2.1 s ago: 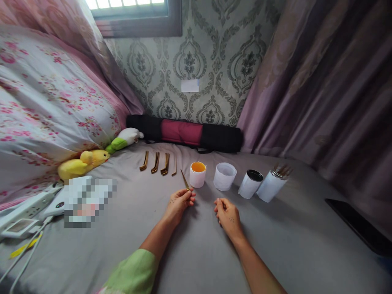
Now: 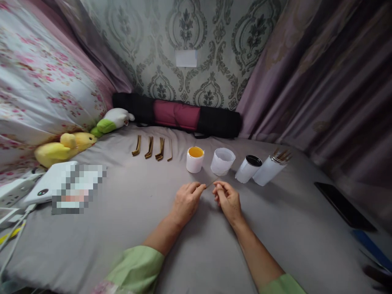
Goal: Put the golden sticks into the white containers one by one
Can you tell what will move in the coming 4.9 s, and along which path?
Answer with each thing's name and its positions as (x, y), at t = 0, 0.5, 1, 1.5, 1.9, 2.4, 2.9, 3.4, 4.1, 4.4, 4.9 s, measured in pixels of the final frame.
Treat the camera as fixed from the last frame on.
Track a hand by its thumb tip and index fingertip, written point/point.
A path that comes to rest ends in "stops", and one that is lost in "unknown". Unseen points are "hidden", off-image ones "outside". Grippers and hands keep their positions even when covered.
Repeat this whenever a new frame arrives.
golden stick: (219, 181) (229, 180) (229, 181) (229, 182) (229, 182) (231, 184) (235, 190) stops
left hand: (201, 194)/(208, 187) (203, 196)/(208, 191) (202, 195)/(207, 192) (204, 194)/(209, 192) (208, 198)/(209, 193) (211, 200)/(216, 201) (217, 206)/(220, 206) (217, 207)/(221, 208) (216, 206)/(219, 206) (216, 205)/(219, 205) (215, 205)/(216, 203)
right hand: (218, 185)/(214, 184) (216, 187)/(213, 183) (217, 185)/(214, 185) (219, 185)/(216, 184) (220, 185)/(217, 185) (225, 188)/(221, 189) (230, 193)/(225, 196) (239, 186)/(233, 189) (257, 172)/(250, 176) (259, 172)/(252, 176) (260, 174)/(254, 177)

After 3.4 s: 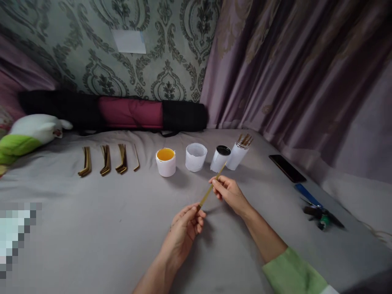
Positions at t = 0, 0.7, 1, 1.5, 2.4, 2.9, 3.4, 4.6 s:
golden stick: (212, 186) (212, 185) (212, 185) (211, 185) (239, 164) (263, 143) (273, 129) (258, 133)
left hand: (198, 207)/(201, 206) (197, 206)/(200, 204) (196, 206)/(199, 204) (195, 205)/(196, 202) (191, 203)/(193, 200) stops
right hand: (214, 180)/(210, 183) (228, 162)/(223, 167) (229, 162)/(224, 166) (230, 163)/(226, 167) (265, 145)/(262, 150) (297, 125)/(291, 127) (310, 110)/(300, 111) (271, 116)/(268, 120)

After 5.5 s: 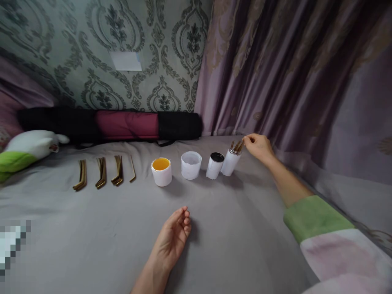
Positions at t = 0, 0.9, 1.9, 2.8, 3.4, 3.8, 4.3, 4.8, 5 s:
left hand: (185, 211)/(186, 208) (185, 211)/(186, 208) (185, 211)/(186, 208) (185, 211)/(186, 208) (183, 211)/(186, 210) (180, 210)/(181, 208) (155, 197)/(154, 197) (135, 183)/(135, 182) (132, 181)/(133, 179)
right hand: (246, 138)/(242, 140) (246, 142)/(244, 142) (251, 138)/(247, 139) (222, 169)/(218, 173) (194, 190)/(191, 195) (193, 194)/(191, 199) stops

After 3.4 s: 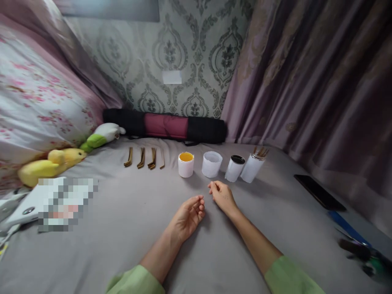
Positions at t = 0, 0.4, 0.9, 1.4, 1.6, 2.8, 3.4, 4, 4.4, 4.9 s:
golden stick: (163, 158) (163, 158) (163, 158) (163, 158) (163, 158) (163, 157) (164, 157) (167, 161) (169, 163) (174, 170)
left hand: (200, 198)/(202, 197) (197, 196)/(198, 195) (178, 182)/(177, 182) (164, 169)/(164, 168) stops

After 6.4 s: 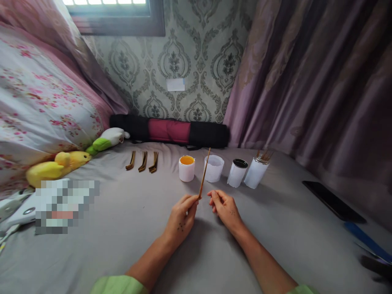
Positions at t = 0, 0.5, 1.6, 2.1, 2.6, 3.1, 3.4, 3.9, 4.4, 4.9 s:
golden stick: (205, 174) (214, 182) (214, 190) (213, 191) (217, 187) (217, 188) (218, 188) (217, 189) stops
left hand: (198, 203)/(205, 197) (199, 209)/(208, 207) (201, 212)/(207, 213) (204, 213)/(208, 214) (203, 209)/(207, 208) (200, 206)/(202, 204) (198, 204)/(200, 203) (197, 205)/(199, 202) stops
right hand: (213, 192)/(207, 196) (213, 191)/(206, 194) (212, 191)/(207, 198) (212, 191)/(207, 197) (213, 191)/(207, 195) (212, 193)/(207, 194) (211, 193)/(207, 194) (212, 192)/(209, 193) (220, 187)/(216, 189) (228, 183)/(223, 186)

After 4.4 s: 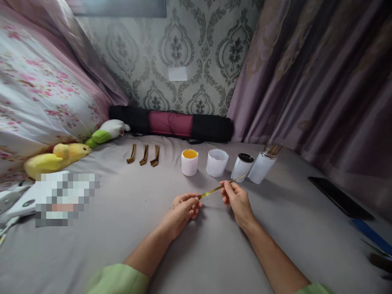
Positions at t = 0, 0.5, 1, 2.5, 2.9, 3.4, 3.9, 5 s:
golden stick: (223, 186) (222, 187) (221, 188) (257, 181) (288, 164) (310, 145) (301, 139) (280, 147)
right hand: (226, 182)/(221, 184) (235, 178)/(229, 181) (238, 177)/(233, 180) (295, 164)/(286, 169) (334, 144)/(324, 150) (361, 116)/(347, 125) (340, 107)/(329, 116) (291, 128)/(283, 133)

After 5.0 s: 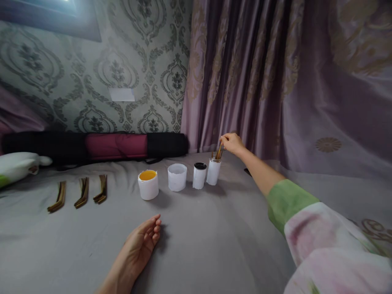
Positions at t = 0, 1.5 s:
right hand: (222, 138)/(219, 141) (224, 147)/(222, 149)

